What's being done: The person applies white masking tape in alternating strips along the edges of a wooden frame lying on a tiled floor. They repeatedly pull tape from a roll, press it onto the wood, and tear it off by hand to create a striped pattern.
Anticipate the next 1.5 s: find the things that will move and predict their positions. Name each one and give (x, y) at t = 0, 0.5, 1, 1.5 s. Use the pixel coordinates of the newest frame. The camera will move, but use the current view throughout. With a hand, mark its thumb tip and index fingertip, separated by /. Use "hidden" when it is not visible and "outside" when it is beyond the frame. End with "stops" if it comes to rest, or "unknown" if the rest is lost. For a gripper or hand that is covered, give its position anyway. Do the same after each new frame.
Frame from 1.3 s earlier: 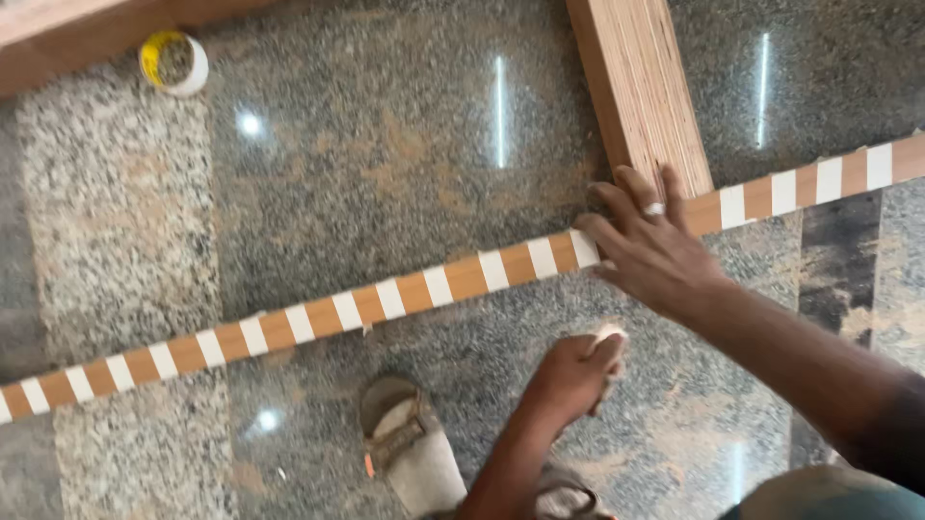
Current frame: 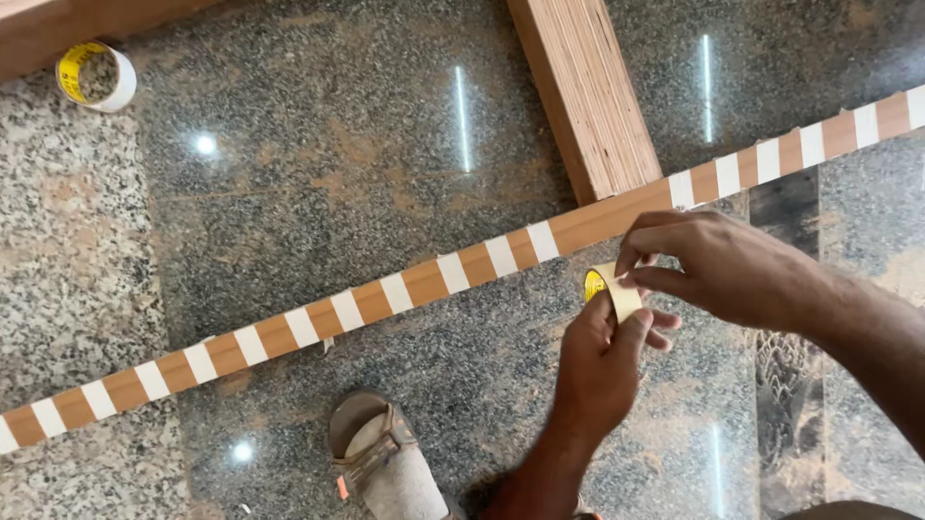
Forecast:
roll of white masking tape with yellow core: (611, 292) (607, 274) (605, 276) (590, 287)
left hand: (643, 316)/(653, 302) (630, 266)/(660, 286) (627, 269)/(656, 288) (613, 276)/(639, 289)
right hand: (630, 285)/(633, 278) (576, 195)/(584, 195) (567, 217)/(577, 202) (578, 204)/(591, 217)

